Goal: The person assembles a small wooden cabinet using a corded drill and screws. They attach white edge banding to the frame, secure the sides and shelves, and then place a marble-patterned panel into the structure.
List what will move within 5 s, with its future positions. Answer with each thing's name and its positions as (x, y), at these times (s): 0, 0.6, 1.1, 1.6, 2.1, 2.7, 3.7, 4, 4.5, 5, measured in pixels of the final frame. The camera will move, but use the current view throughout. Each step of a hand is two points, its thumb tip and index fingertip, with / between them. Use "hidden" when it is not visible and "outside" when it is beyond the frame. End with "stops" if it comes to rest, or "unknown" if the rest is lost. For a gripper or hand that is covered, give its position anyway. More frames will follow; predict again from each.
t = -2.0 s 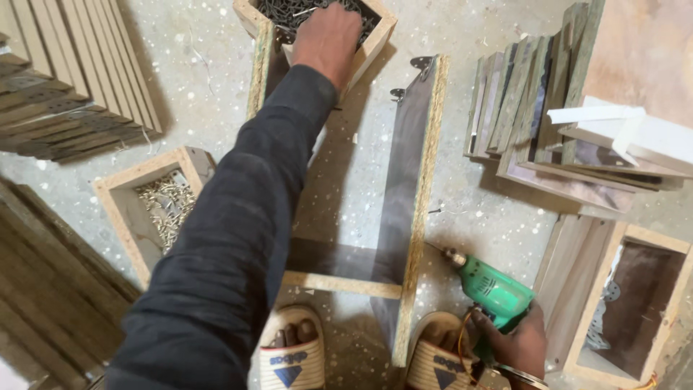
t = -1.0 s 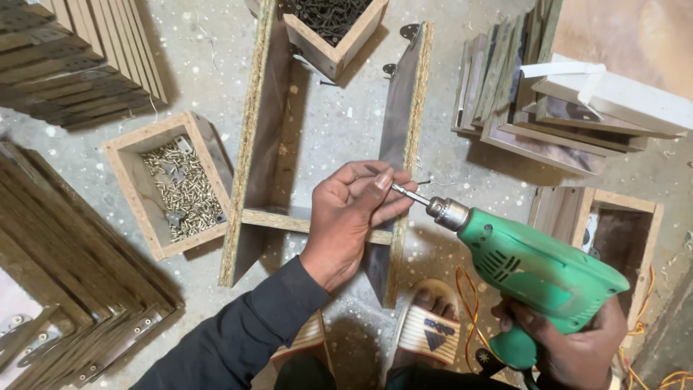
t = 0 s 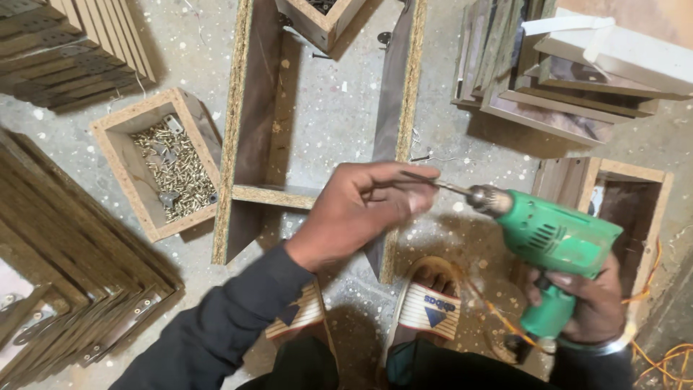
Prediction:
green corded drill: (554, 238) (539, 265) (525, 262) (529, 263) (532, 261) (535, 260) (534, 258) (523, 251) (520, 259) (513, 267)
wooden cabinet frame: (305, 179) (309, 191) (308, 196) (311, 194) (313, 192) (318, 187) (323, 184) (325, 184) (328, 177) (352, 139)
black screw: (417, 178) (411, 228) (398, 227) (398, 231) (399, 233) (401, 233) (400, 232) (397, 223) (402, 187) (402, 187)
left hand: (418, 198)/(428, 177) (344, 239)/(407, 182) (347, 208)/(402, 185) (352, 210)/(400, 187) (352, 212)/(401, 188) (354, 213)/(400, 190) (354, 211)/(401, 188) (353, 210)/(402, 187) (349, 208)/(403, 188) (453, 176)/(445, 179)
right hand: (558, 274)/(550, 247) (552, 293)/(547, 260) (539, 294)/(534, 261) (538, 291)/(535, 262) (544, 290)/(539, 257) (546, 288)/(539, 250) (548, 288)/(541, 252) (530, 280)/(526, 237) (523, 283)/(527, 253) (504, 290)/(511, 271)

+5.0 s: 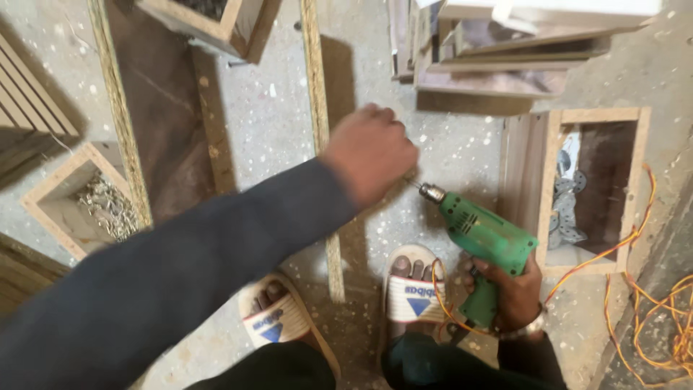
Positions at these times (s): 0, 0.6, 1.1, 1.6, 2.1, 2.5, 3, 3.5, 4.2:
green corded drill: (487, 236) (510, 260) (563, 246) (544, 254) (526, 244) (505, 243) (496, 241) (490, 240) (494, 236)
wooden cabinet frame: (222, 195) (222, 195) (222, 195) (222, 195) (238, 219) (238, 218) (242, 220) stops
black screw: hidden hidden (368, 167) (366, 196) (376, 226) (363, 230) (363, 234) (361, 233) (353, 233)
left hand: (394, 164)/(387, 168) (414, 145)/(416, 148) (381, 179)/(399, 165) (355, 197)/(371, 193) (335, 233)/(349, 244) (317, 245)/(322, 251) (336, 256)/(335, 248) (335, 249)/(330, 255) (279, 252)/(308, 170)
right hand: (480, 263)/(487, 240) (498, 287)/(512, 263) (558, 285)/(553, 253) (549, 293)/(551, 230) (544, 279)/(530, 234) (523, 278)/(511, 237) (517, 273)/(509, 222) (507, 272)/(502, 226) (514, 267)/(499, 225)

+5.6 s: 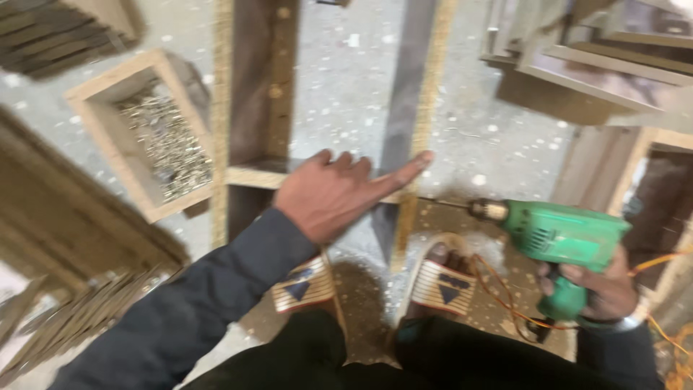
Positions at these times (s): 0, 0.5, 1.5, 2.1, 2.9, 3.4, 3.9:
green corded drill: (563, 236) (581, 241) (567, 247) (548, 244) (533, 217) (535, 201) (509, 210)
black screw: (427, 199) (456, 196) (417, 221) (403, 228) (400, 207) hidden hidden
left hand: (365, 179)/(415, 154) (394, 176)/(430, 158) (365, 187)/(415, 152) (364, 187)/(411, 152) (363, 178)/(410, 141) (366, 179)/(405, 138) (338, 213)/(333, 136)
right hand: (566, 265)/(561, 215) (572, 264)/(562, 233) (572, 280)/(571, 227) (548, 268)/(562, 215) (539, 240)/(545, 192) (534, 227)/(526, 170) (491, 216)/(497, 215)

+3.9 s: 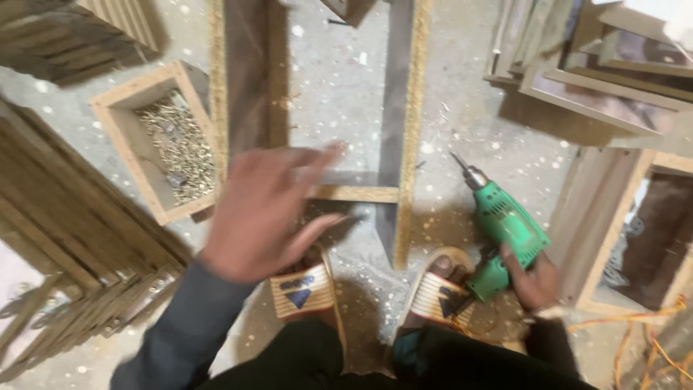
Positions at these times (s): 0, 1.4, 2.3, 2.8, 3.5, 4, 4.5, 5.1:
wooden cabinet frame: (319, 182) (333, 274) (337, 186) (331, 176) (328, 161) (325, 151) (323, 161) (326, 161)
left hand: (336, 223)/(333, 150) outside (249, 76)/(241, 121) (369, 179)/(366, 140) (372, 174)/(369, 169) (399, 184)/(379, 155) (422, 212)/(383, 162) (426, 214)/(387, 164)
right hand: (489, 231)/(495, 230) outside/(510, 348) (383, 163)/(398, 157) (401, 224)/(419, 184) (411, 167)/(413, 155) (495, 180)/(489, 174) (458, 177)/(461, 168) (442, 187)/(448, 176)

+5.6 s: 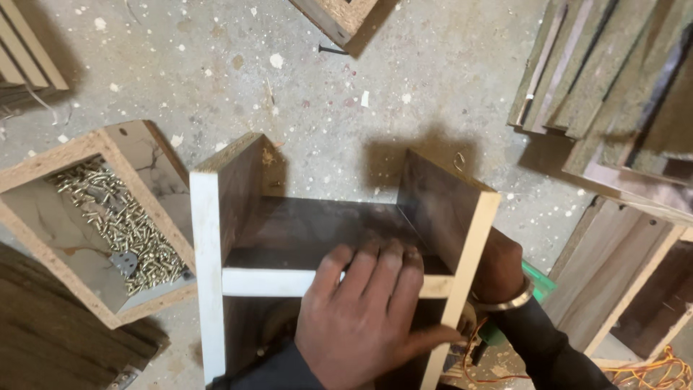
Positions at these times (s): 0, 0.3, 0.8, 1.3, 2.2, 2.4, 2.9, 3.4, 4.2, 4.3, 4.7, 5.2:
green corded drill: (535, 287) (535, 287) (535, 287) (535, 287) (527, 294) (532, 295) (585, 283) (570, 294) (613, 331) (625, 337) (613, 332) (617, 334)
wooden cabinet frame: (336, 271) (341, 287) (345, 317) (343, 319) (339, 302) (338, 297) (333, 289) (358, 301) (344, 294) stops
black screw: hidden hidden hidden hidden (438, 219) (436, 226) (431, 240) (447, 254) (483, 287) (484, 281) stops
left hand: (457, 338)/(406, 258) (453, 339)/(408, 245) (454, 324)/(469, 229) (424, 350)/(460, 231) (366, 245)/(459, 224) (360, 240)/(454, 219) (357, 240)/(441, 218) (457, 331)/(482, 261) (455, 287)/(478, 284) (455, 283)/(477, 282) stops
right hand: (452, 238)/(442, 216) (437, 225)/(438, 205) (438, 232)/(440, 204) (476, 249)/(471, 227) (502, 290)/(536, 274) (517, 295)/(539, 263) (577, 304)/(606, 271) (566, 312)/(584, 276) (598, 347)/(626, 309) (610, 354)/(637, 318) (599, 349)/(630, 322) (601, 351)/(639, 321)

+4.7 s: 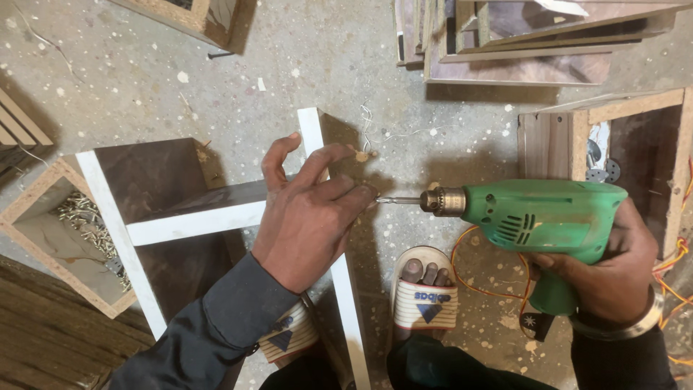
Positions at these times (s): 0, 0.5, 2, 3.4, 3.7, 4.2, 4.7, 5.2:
green corded drill: (541, 220) (543, 220) (528, 182) (529, 179) (526, 179) (528, 178) (533, 182) (531, 184)
black screw: (374, 199) (374, 196) (364, 198) (363, 197) (350, 202) (353, 202) (361, 198) (361, 197)
left hand: (350, 208)/(369, 198) (349, 205)/(368, 197) (330, 258)/(333, 218) (325, 251)/(340, 208) (317, 233)/(357, 157) (291, 199)/(330, 146) (361, 225)/(353, 171) (354, 207)/(357, 189)
right hand: (542, 245)/(566, 208) (543, 246)/(572, 203) (538, 217)/(558, 158) (537, 218)/(556, 157) (538, 216)/(552, 156) (543, 221)/(554, 151) (553, 220)/(573, 155) (549, 224)/(570, 150)

